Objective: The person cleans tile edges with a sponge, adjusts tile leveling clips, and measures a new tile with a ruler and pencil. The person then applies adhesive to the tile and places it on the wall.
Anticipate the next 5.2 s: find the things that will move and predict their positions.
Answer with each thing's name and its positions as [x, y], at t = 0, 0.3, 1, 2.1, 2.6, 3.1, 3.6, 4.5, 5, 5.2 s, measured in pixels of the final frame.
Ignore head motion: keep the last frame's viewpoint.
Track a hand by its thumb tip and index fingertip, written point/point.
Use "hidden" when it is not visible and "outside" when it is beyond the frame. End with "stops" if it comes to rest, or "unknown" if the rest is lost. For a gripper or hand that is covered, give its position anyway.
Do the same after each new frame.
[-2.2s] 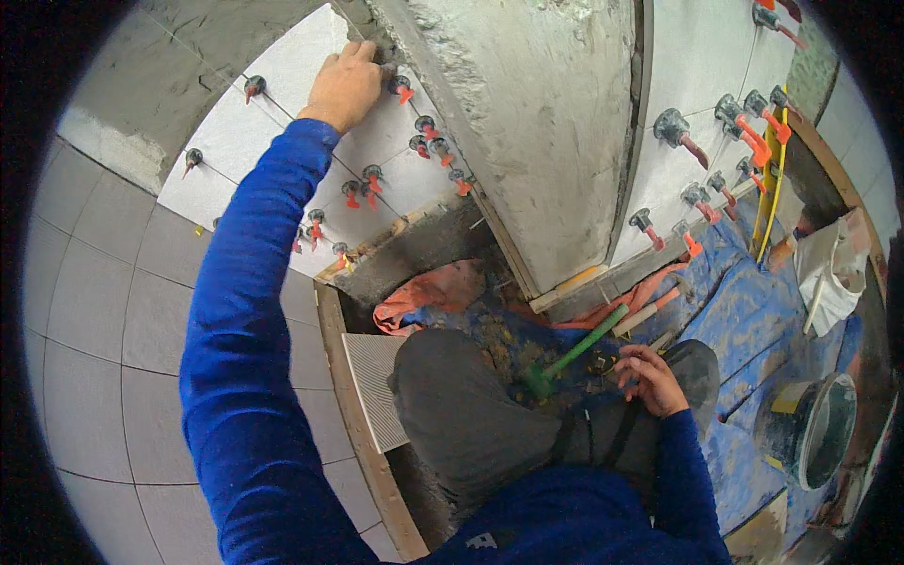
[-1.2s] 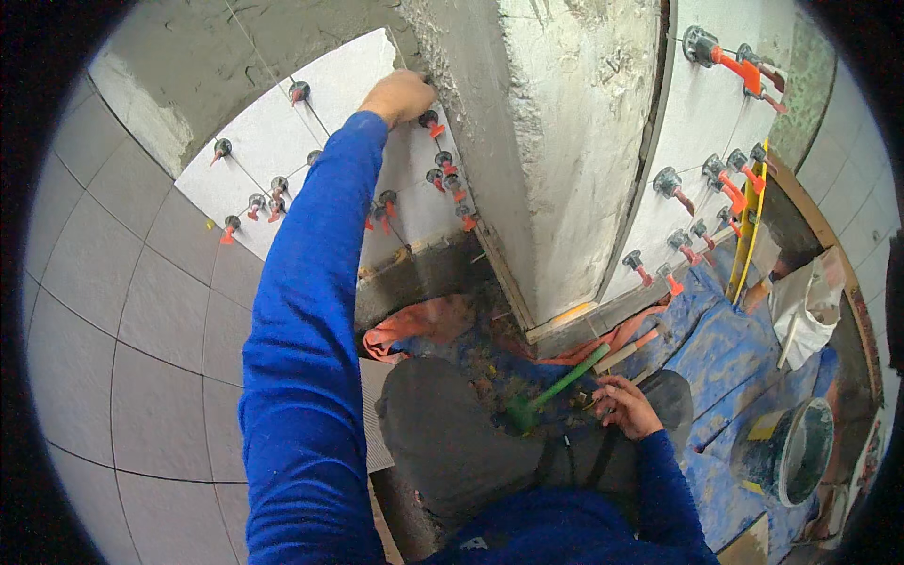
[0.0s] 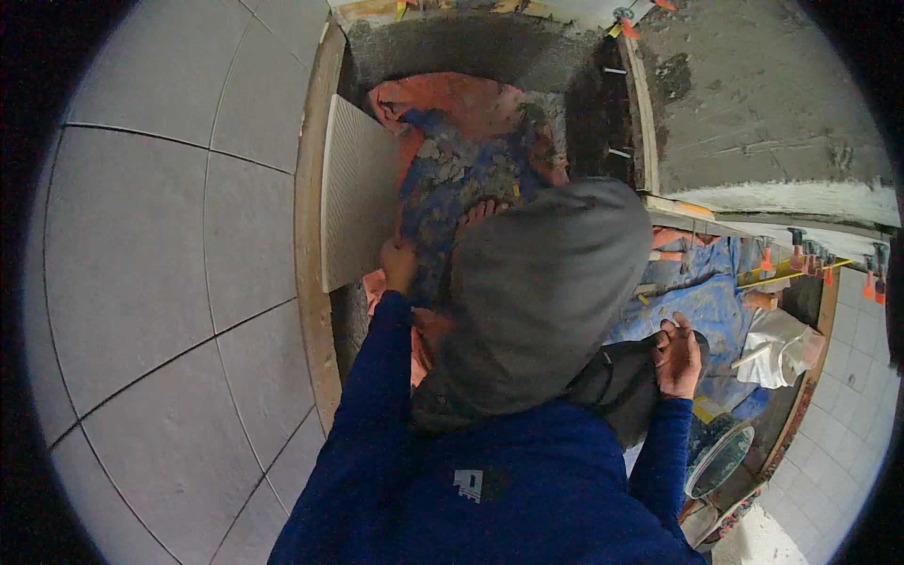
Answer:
left hand: [410, 241]/[407, 242] [427, 227]/[424, 229] [426, 157]/[433, 169] [522, 102]/[526, 107] [454, 58]/[464, 67] [768, 317]/[776, 302] [716, 442]/[721, 440] [687, 432]/[686, 424] [702, 421]/[703, 416] [700, 413]/[702, 407]
right hand: [695, 332]/[677, 312] [694, 343]/[677, 326] [686, 347]/[674, 325] outside/[662, 551] outside [736, 515]/[739, 508] [704, 468]/[704, 471] [701, 468]/[699, 470] [711, 451]/[709, 454] [708, 456]/[706, 456]

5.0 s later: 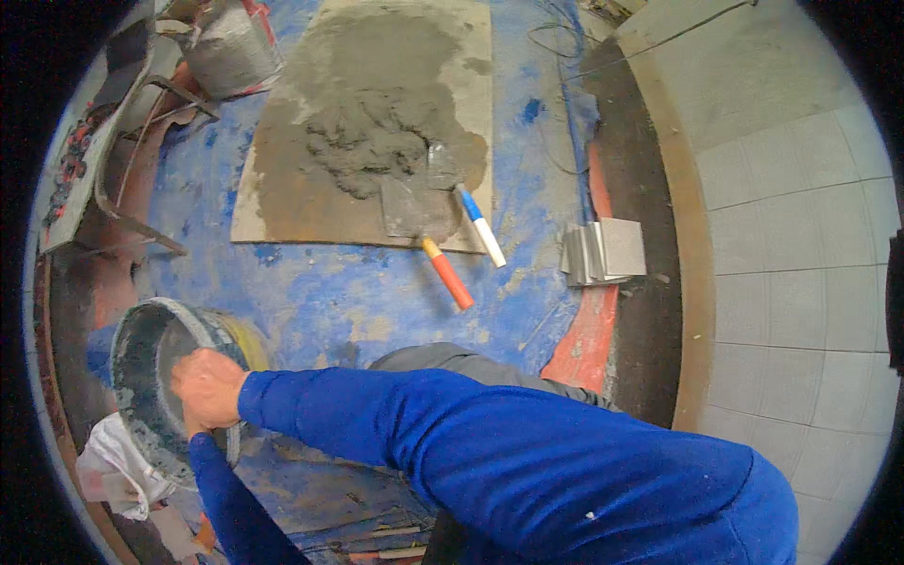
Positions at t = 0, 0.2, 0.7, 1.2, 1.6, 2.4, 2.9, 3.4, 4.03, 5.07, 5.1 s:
left hand: [193, 367]/[190, 364] [201, 380]/[198, 379] [207, 381]/[208, 383] [231, 386]/[228, 383] [215, 384]/[217, 384] [216, 541]/[216, 535] [206, 450]/[207, 446] [178, 416]/[186, 420] [182, 443]/[182, 441] [554, 487]/[520, 464] [545, 508]/[500, 478]
right hand: [196, 408]/[191, 393] [199, 403]/[197, 391] [204, 394]/[202, 379] [204, 394]/[205, 377] [206, 390]/[203, 374] [215, 326]/[209, 306] [229, 351]/[217, 337] [185, 409]/[187, 403] [168, 355]/[136, 357] [588, 462]/[556, 439] [578, 478]/[548, 458]

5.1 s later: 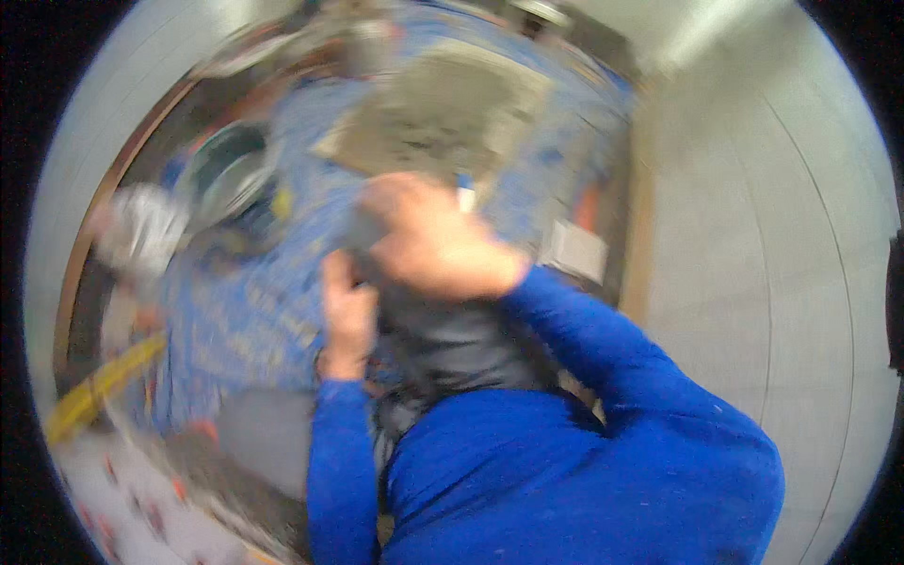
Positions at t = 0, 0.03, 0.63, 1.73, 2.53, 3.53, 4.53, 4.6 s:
white square tile: hidden hidden [575, 255] [279, 293] [285, 426] [293, 416] hidden hidden
left hand: [395, 279]/[381, 241] [376, 280]/[363, 243] [377, 363]/[356, 337] [252, 495]/[251, 454] [287, 477]/[270, 465] [293, 485]/[294, 474] unknown
right hand: [418, 222]/[402, 185] [408, 242]/[393, 202] [573, 259]/[578, 286] [356, 266]/[335, 261] [337, 364]/[305, 369] [325, 368]/[322, 367] [297, 462]/[281, 460] [296, 460]/[280, 457]

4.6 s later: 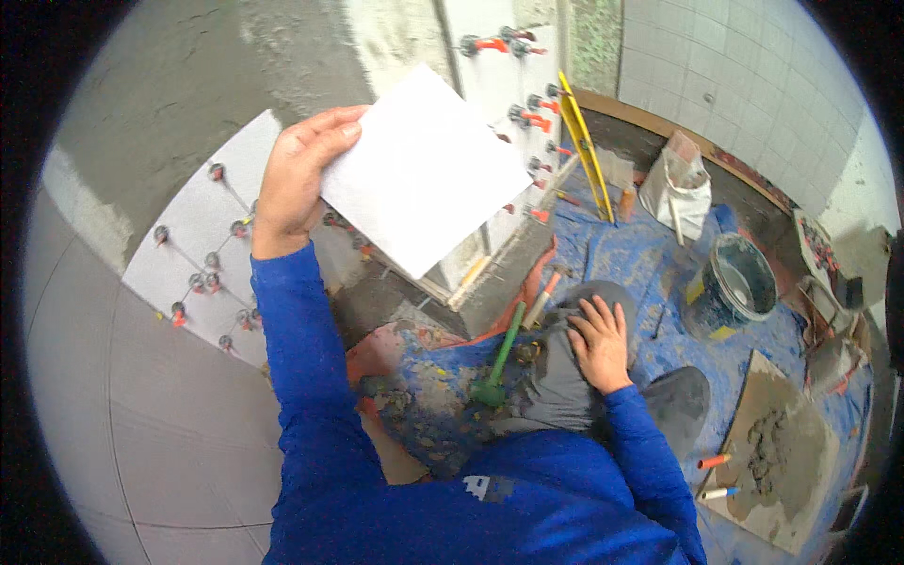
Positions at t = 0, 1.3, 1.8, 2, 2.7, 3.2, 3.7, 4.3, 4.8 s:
white square tile: [425, 169] [260, 166] [214, 140] [241, 146] [595, 322] [600, 341] [609, 328] [597, 334] [597, 334]
yellow tape measure: [528, 353] [528, 353] [528, 353] [528, 353] [528, 353] [528, 353] [526, 360] [522, 373] [513, 338]
left hand: [351, 134]/[372, 118] [183, 148]/[192, 117] [161, 208]/[151, 198] [195, 224]/[189, 207] [555, 336]/[561, 328] [526, 410]/[534, 406] [534, 369]/[526, 344] [527, 357]/[535, 362] [518, 326]/[523, 328]
right hand: [573, 333]/[575, 319] [594, 333]/[593, 320] [594, 332]/[593, 321] [592, 331]/[593, 318] [646, 355]/[639, 348] [648, 395]/[652, 386] [642, 401]/[643, 399] [761, 302]/[764, 279] [706, 290]/[705, 262]

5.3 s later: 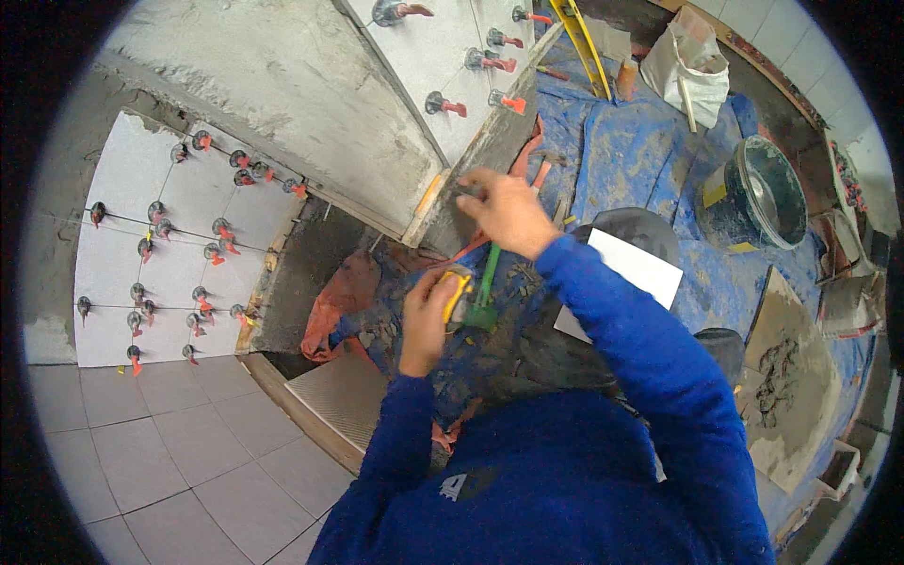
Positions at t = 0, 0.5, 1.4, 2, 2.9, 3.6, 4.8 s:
yellow tape measure: [453, 294] [417, 301] [234, 318] [93, 247] [87, 231] [86, 228] [543, 228]
yellow pencil: [429, 195] [435, 201] [429, 169] hidden hidden hidden [727, 325]
left hand: [453, 278]/[461, 272] [417, 291]/[419, 284] [240, 304]/[228, 292] [96, 240]/[93, 247] [89, 218]/[86, 220] [89, 216]/[87, 222] [564, 234]/[556, 224]
right hand: [464, 200]/[469, 181] [440, 192]/[451, 179] [384, 206]/[409, 190] [700, 197]/[693, 201] [687, 243]/[683, 248] [683, 257]/[679, 262] [733, 307]/[704, 310]

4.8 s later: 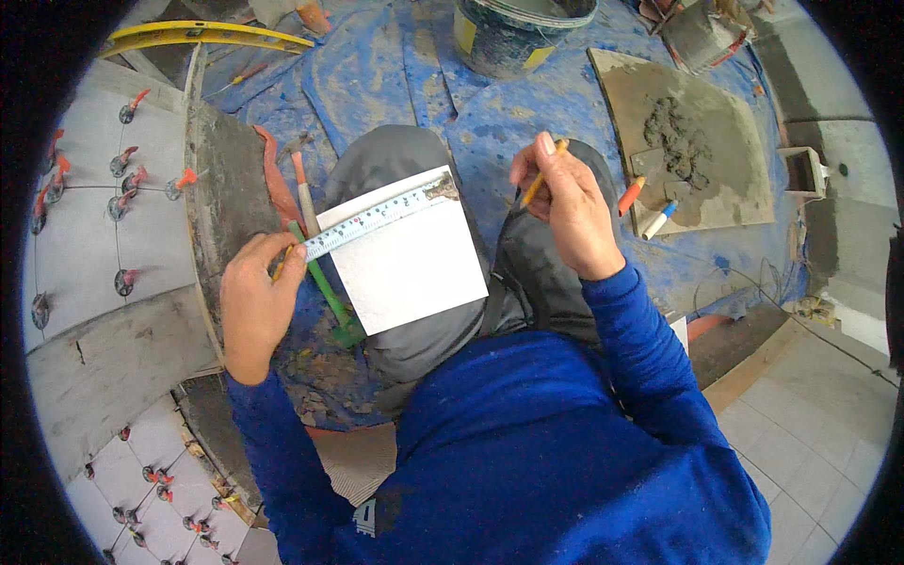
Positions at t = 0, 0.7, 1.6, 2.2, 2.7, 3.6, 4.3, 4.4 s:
yellow tape measure: [284, 260] [279, 254] [280, 254] [292, 295] [315, 329] [287, 266] stops
yellow pencil: [542, 174] [455, 139] [448, 144] [474, 151] [500, 235] [450, 146] [445, 161] [446, 161]
left hand: [298, 250]/[290, 244] [297, 242]/[286, 238] [294, 241]/[286, 236] [309, 287]/[300, 281] [331, 322]/[321, 316] [294, 250]/[286, 245] stops
right hand: [536, 145]/[509, 173] [430, 149]/[437, 147] [422, 161]/[432, 156] [449, 160]/[455, 158] [479, 243]/[484, 237] [425, 154]/[433, 152] [422, 170]/[430, 168] [422, 173]/[431, 168]

